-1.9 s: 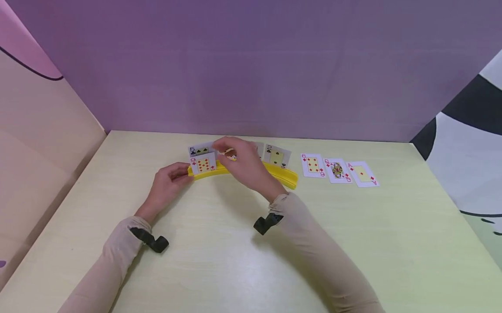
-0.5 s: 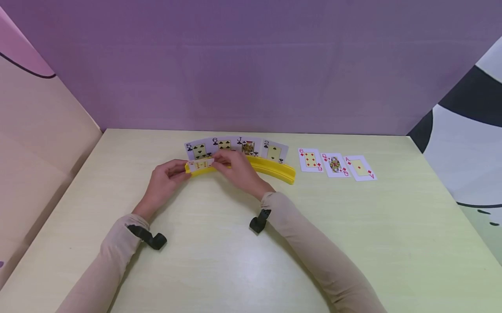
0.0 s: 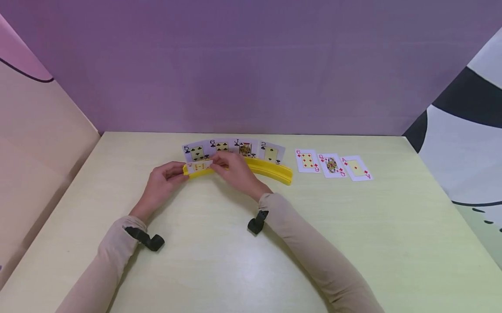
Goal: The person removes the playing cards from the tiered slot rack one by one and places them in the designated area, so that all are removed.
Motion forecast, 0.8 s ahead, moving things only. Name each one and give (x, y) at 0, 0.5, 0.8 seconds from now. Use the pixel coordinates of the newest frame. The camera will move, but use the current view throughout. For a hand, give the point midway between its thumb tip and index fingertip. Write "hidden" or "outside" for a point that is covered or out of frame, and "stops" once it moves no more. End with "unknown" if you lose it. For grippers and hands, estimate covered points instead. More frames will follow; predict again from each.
nine of diamonds playing card: (200, 166) (194, 161) (193, 156)

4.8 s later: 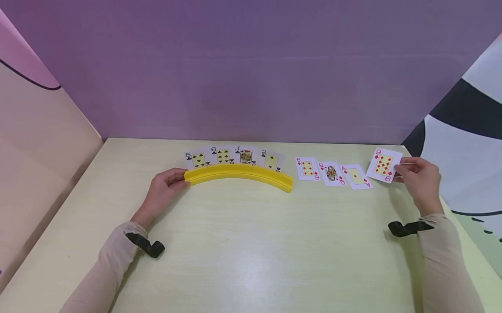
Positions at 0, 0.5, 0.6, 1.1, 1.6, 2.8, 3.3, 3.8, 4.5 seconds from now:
nine of diamonds playing card: (384, 165) (385, 174) (384, 175) (382, 175) (383, 176) (378, 180) stops
right hand: (399, 164) (399, 173) (399, 173) (397, 174) (397, 174) (392, 170) (383, 161) (354, 161) (312, 158)

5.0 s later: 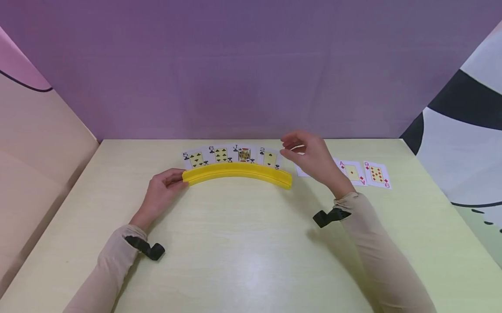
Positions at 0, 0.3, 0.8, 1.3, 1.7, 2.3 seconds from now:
two of spades playing card: (270, 159) (271, 159) (270, 160) (275, 157) (279, 155) (301, 162)
right hand: (290, 148) (283, 156) (282, 160) (287, 156) (292, 154) (313, 162)

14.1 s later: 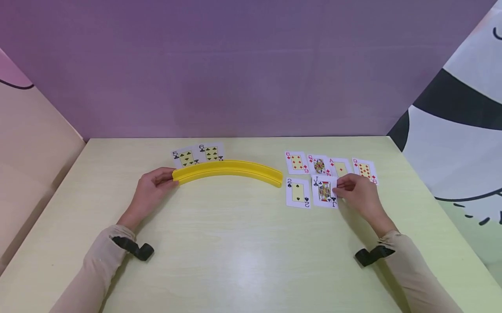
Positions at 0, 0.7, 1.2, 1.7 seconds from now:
right hand: (341, 188) (341, 186) (340, 185) (330, 178)

